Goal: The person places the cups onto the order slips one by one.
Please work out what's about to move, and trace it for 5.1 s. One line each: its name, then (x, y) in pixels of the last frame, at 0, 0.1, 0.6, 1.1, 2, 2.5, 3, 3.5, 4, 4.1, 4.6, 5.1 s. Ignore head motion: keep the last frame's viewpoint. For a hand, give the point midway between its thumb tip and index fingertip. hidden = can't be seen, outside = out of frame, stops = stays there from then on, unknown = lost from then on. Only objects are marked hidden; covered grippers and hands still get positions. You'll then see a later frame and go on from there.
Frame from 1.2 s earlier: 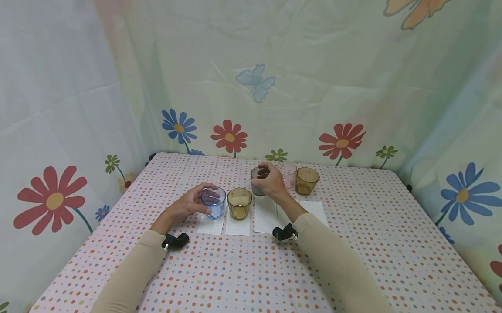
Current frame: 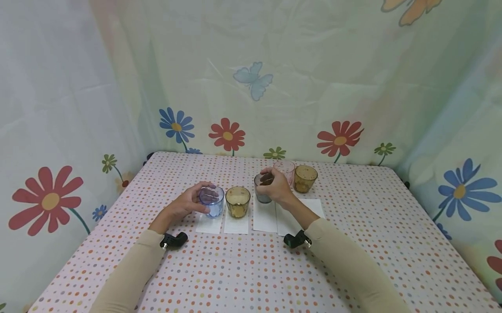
gray glass cup: (264, 188) (264, 188) (263, 194) (262, 197) (264, 200) stops
right hand: (270, 182) (270, 182) (267, 189) (267, 193) (271, 195) (270, 195) (270, 195) (269, 193) (269, 188) (269, 187) (274, 176) (279, 169)

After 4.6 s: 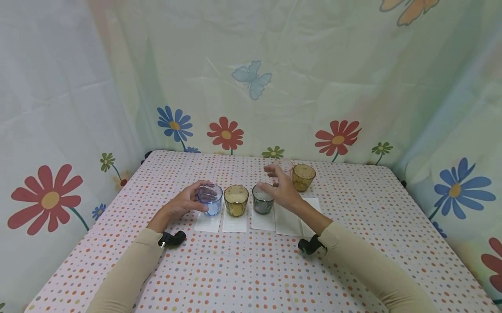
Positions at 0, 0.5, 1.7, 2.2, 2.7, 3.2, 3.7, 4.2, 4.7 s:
pink glass cup: (285, 168) (285, 168) (285, 168) (285, 168) (278, 173) (275, 172) stops
right hand: (272, 175) (277, 168) (290, 152) (288, 152) (285, 159) stops

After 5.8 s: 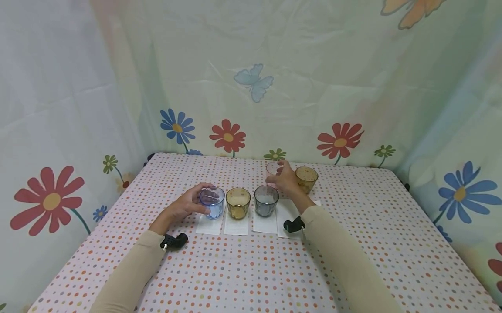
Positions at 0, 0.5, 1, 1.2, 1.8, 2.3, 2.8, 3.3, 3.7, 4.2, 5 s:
pink glass cup: (275, 173) (275, 173) (274, 173) (274, 172) (273, 172) (274, 169) (274, 163) (278, 163) (284, 166) (286, 172) (292, 178)
right hand: (283, 170) (283, 171) (283, 171) (282, 172) (282, 168) (283, 166) (284, 159) (285, 157) (290, 159) (292, 166) (299, 174)

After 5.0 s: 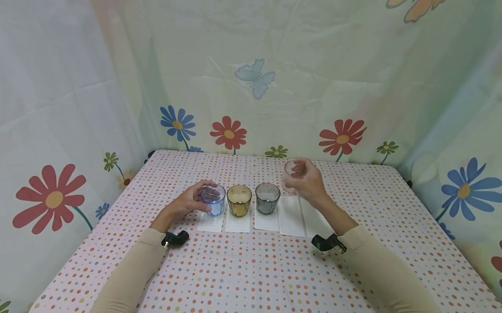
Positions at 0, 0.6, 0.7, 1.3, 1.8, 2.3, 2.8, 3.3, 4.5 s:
pink glass cup: (293, 176) (295, 185) (295, 186) (293, 195) (292, 200) stops
right hand: (300, 171) (302, 181) (302, 182) (300, 191) (299, 196) (298, 198) (298, 200) (299, 200) (300, 189)

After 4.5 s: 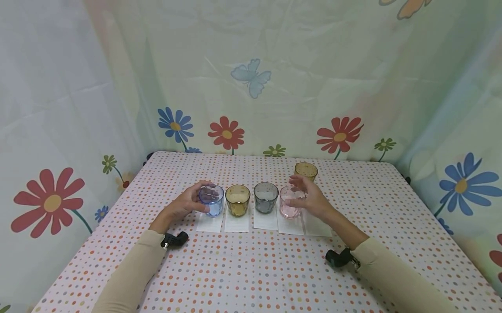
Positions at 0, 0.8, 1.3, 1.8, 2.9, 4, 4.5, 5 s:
right hand: (298, 188) (307, 174) (317, 168) (322, 166) (320, 166) (314, 168) stops

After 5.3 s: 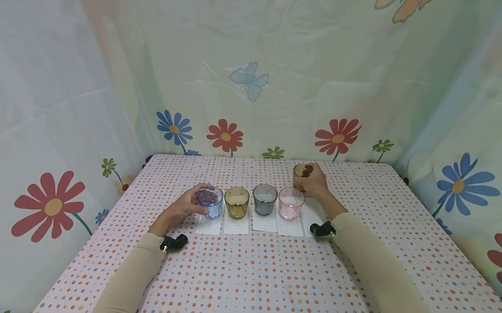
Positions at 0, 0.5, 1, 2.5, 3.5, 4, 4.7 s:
amber glass cup: (303, 177) (303, 178) (303, 178) (307, 180) (311, 186) (313, 191) (316, 197)
right hand: (312, 172) (312, 173) (311, 173) (315, 174) (318, 180) (320, 184) (322, 190)

